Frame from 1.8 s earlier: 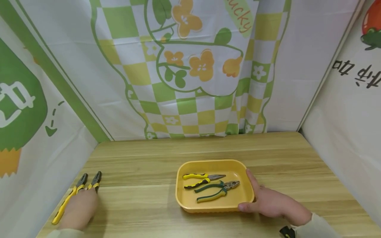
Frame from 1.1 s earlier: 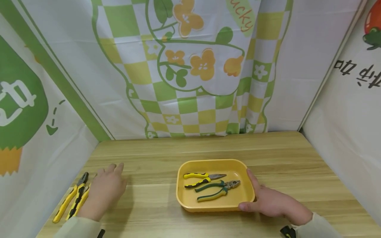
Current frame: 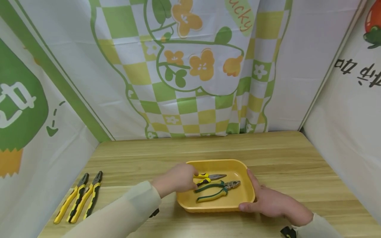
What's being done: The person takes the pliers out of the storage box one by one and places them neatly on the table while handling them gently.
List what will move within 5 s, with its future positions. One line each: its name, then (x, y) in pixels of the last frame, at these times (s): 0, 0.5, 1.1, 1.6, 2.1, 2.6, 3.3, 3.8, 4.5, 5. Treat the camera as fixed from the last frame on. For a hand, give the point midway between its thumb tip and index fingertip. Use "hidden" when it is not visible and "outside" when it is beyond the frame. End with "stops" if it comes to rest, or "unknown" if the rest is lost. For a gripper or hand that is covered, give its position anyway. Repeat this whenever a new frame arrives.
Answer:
yellow and black needle-nose pliers: (207, 178) (207, 178) (207, 178) (207, 178) (206, 177) (206, 174) (211, 166) (190, 157) (152, 170) (141, 185)
left hand: (191, 181) (191, 182) (192, 182) (192, 183) (190, 180) (189, 175) (192, 167) (171, 162) (135, 178) (123, 194)

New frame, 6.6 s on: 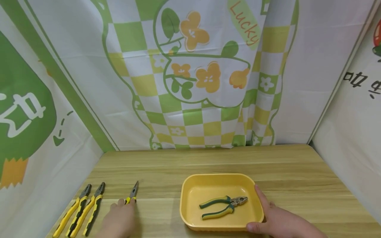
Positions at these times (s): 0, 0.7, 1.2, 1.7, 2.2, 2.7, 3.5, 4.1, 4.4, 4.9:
yellow and black needle-nose pliers: (130, 200) (111, 201) stops
left hand: (129, 208) (110, 210) unknown

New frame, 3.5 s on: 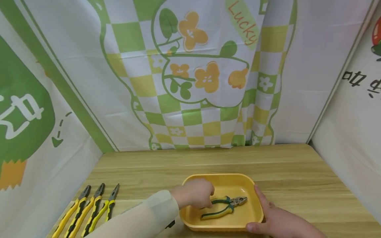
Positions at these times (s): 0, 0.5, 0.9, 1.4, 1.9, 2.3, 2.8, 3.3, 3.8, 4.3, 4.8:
green and yellow combination pliers: (225, 206) (225, 206) (225, 206) (225, 205) (224, 199) (223, 192) (197, 174) (171, 181) (156, 199) stops
left hand: (206, 200) (201, 202) (198, 200) (200, 201) (199, 195) (197, 193) (177, 184) (154, 194) (140, 209) (146, 207) (157, 204)

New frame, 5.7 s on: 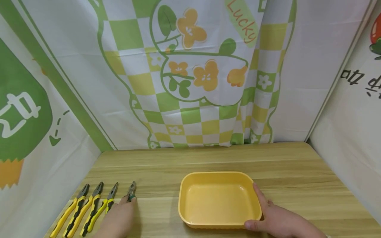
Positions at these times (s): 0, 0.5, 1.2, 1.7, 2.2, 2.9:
yellow plastic storage box: (220, 200) (220, 200) (220, 200) (220, 200) (220, 205) (218, 209)

